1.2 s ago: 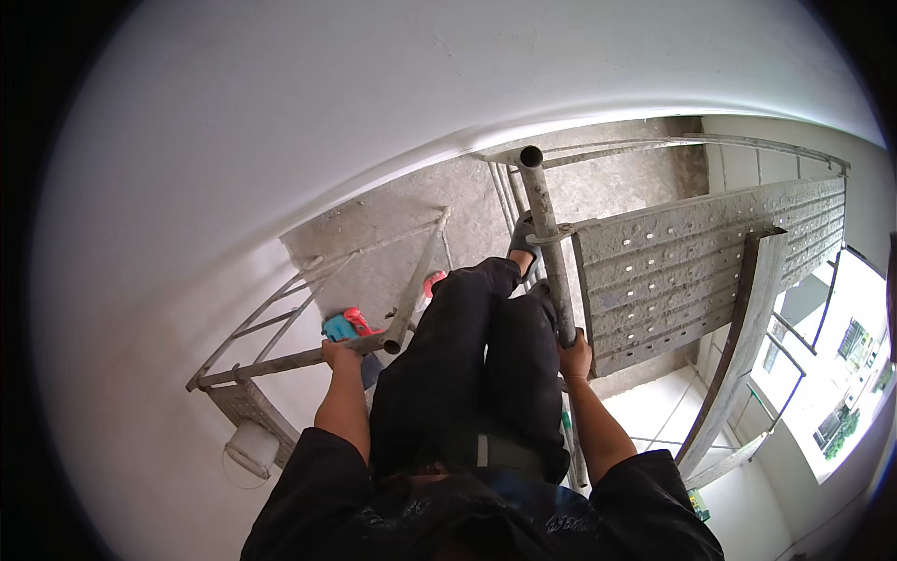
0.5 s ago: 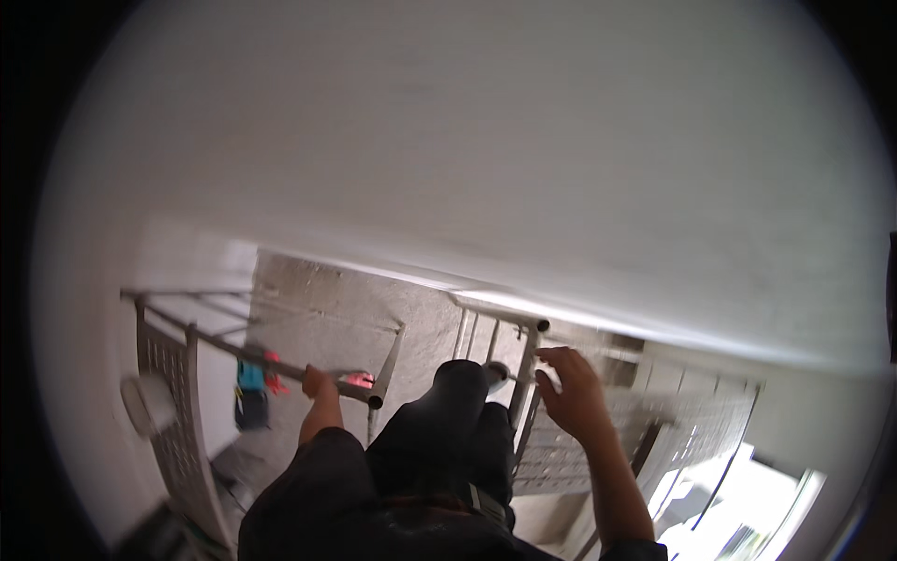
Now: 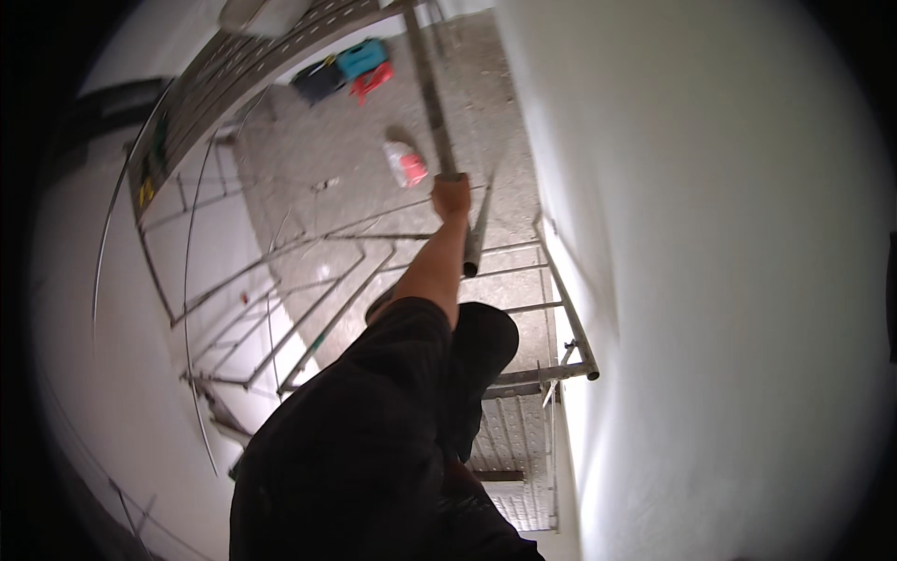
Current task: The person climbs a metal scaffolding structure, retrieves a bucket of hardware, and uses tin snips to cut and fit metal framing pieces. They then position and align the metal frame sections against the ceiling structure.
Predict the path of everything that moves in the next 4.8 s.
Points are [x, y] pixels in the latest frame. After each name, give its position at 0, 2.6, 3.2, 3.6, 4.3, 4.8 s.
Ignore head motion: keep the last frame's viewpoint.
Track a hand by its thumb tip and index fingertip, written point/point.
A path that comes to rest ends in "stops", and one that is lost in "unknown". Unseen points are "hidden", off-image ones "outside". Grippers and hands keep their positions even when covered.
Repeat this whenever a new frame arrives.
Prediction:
white plastic bucket of hardware: [262, 14] outside [283, 3] outside [610, 225] [568, 351]
left hand: [462, 174]/[451, 180] [294, 34]/[272, 24] [309, 20]/[305, 15] [368, 48]/[368, 42] [412, 333]/[424, 324] [430, 390]/[436, 381]

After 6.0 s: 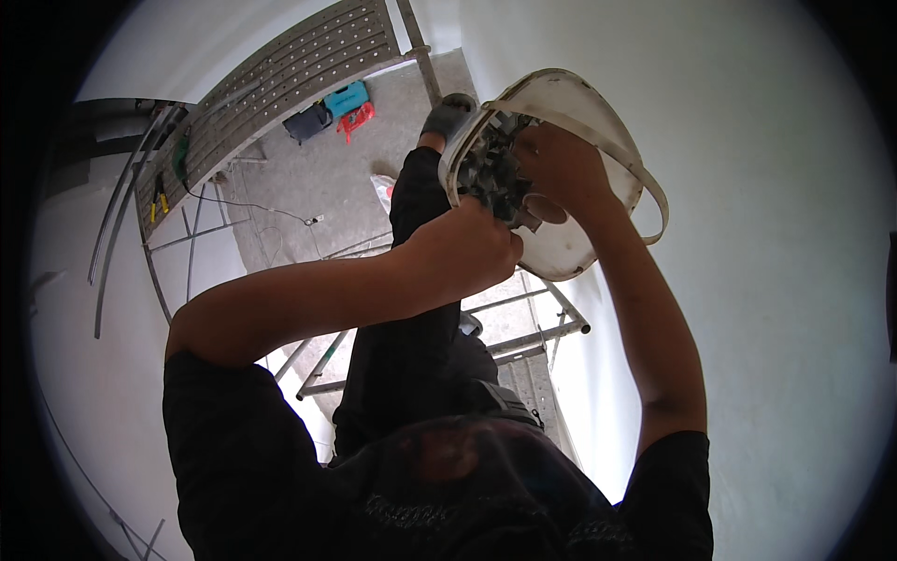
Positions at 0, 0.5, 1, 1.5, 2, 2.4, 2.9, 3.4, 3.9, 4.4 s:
white plastic bucket of hardware: [541, 173] [543, 178] [543, 178] [540, 177] [542, 173] [544, 170] [547, 174] [539, 170] [538, 176] [515, 130]
handful of metal clips: hidden hidden hidden hidden hidden hidden [509, 147] [551, 212] [531, 227] [556, 236]
left hand: [482, 255]/[485, 243] [482, 257]/[485, 244] [475, 260]/[478, 249] [467, 257]/[468, 247] [470, 255]/[472, 243] [478, 256]/[478, 243] [487, 255]/[489, 242] [480, 256]/[476, 253] [471, 254]/[472, 243] [481, 208]/[487, 200]
right hand: [526, 169]/[522, 153] [525, 170]/[521, 162] [495, 172]/[489, 165] [491, 191]/[486, 185] [502, 167]/[508, 157] [454, 146]/[483, 147] [493, 163]/[522, 145] [540, 235]/[554, 220] [547, 229]/[528, 216] [536, 256]/[565, 225]

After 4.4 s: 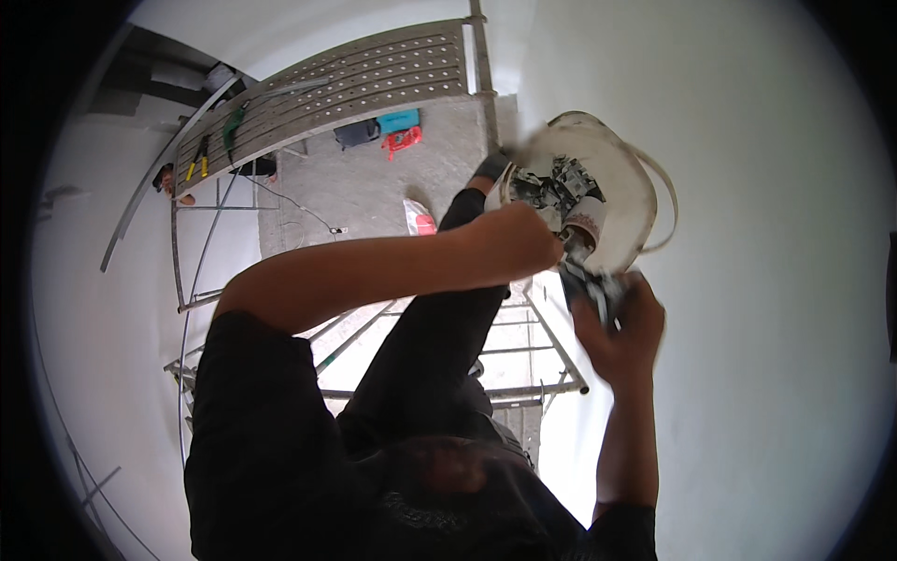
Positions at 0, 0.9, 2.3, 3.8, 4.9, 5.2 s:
white plastic bucket of hardware: [576, 194] [419, 63] [414, 71] stops
handful of metal clips: [594, 293] [798, 328] [705, 493] [485, 502] [370, 555] [390, 534]
left hand: [526, 255]/[532, 250] [429, 79]/[427, 78] [710, 475]/[729, 465] [699, 520]/[709, 540] [655, 520]/[656, 523] [641, 521]/[645, 520]
right hand: [574, 307]/[603, 285] [786, 324]/[803, 332] [706, 509]/[699, 498] [484, 500]/[492, 501] [378, 555]/[370, 553] [403, 540]/[391, 532]

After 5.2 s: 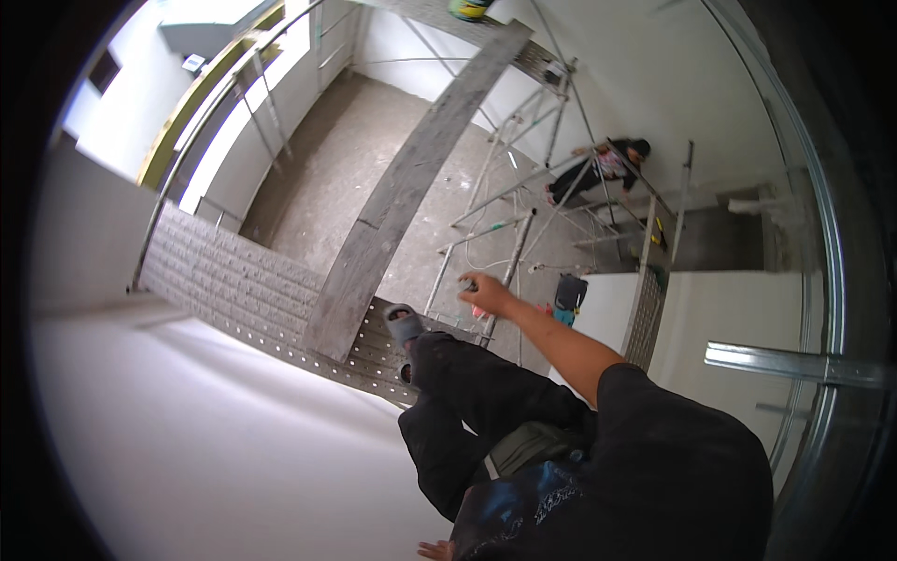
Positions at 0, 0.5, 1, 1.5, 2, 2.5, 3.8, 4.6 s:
handful of metal clips: [469, 286] [426, 343] hidden hidden hidden hidden hidden hidden
left hand: [429, 528]/[415, 530] [297, 489]/[301, 492] [215, 364]/[217, 372] [212, 297]/[207, 292] [202, 250]/[200, 253] [212, 224]/[203, 230] [351, 47]/[336, 52] outside
right hand: [459, 298]/[460, 280] [425, 354]/[428, 341] [447, 409]/[439, 405] [361, 377]/[365, 355] [340, 347]/[347, 331] [335, 293]/[377, 263] [479, 187]/[471, 197] [538, 47]/[530, 57]

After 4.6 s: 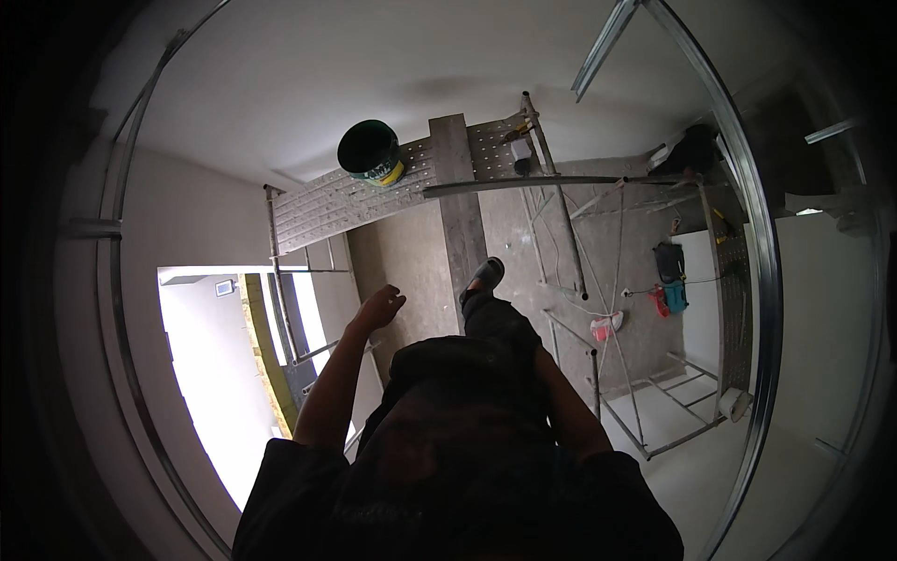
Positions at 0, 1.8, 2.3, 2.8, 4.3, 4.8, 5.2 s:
yellow-handled tin snips: [517, 133] [517, 133] [517, 134] [466, 83] outside outside outside
right hand: [500, 324]/[500, 318] [502, 168]/[504, 172] [501, 154]/[502, 159] [496, 112]/[496, 121] [502, 67]/[477, 69] [502, 52]/[499, 59] [517, 9]/[507, 16]

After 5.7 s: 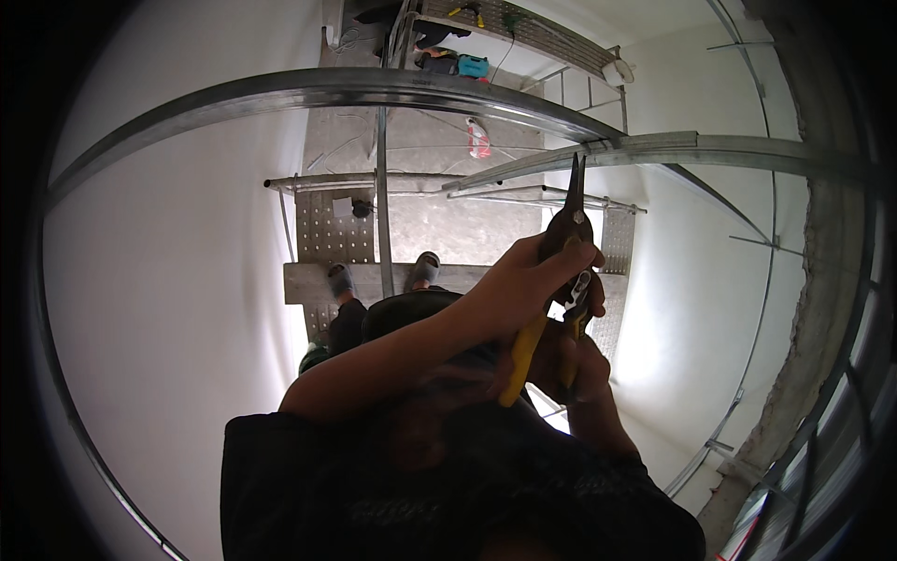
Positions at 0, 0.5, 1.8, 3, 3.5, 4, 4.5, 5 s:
yellow-handled tin snips: [565, 269] [575, 264] [544, 254] [494, 275] [512, 261] [511, 257] [511, 252] [523, 239]
left hand: [590, 246]/[598, 269] [601, 245]/[607, 271] [595, 255]/[562, 276] [545, 302]/[536, 305] [573, 276]/[562, 287] [576, 266]/[562, 282] [581, 248]/[562, 279] [589, 237]/[577, 261]
right hand: [575, 343]/[514, 322] [580, 345]/[521, 328] [527, 309]/[492, 332] [495, 363]/[460, 347] [531, 358]/[502, 356] [536, 353]/[510, 355] [540, 335]/[512, 350] [562, 316]/[531, 329]

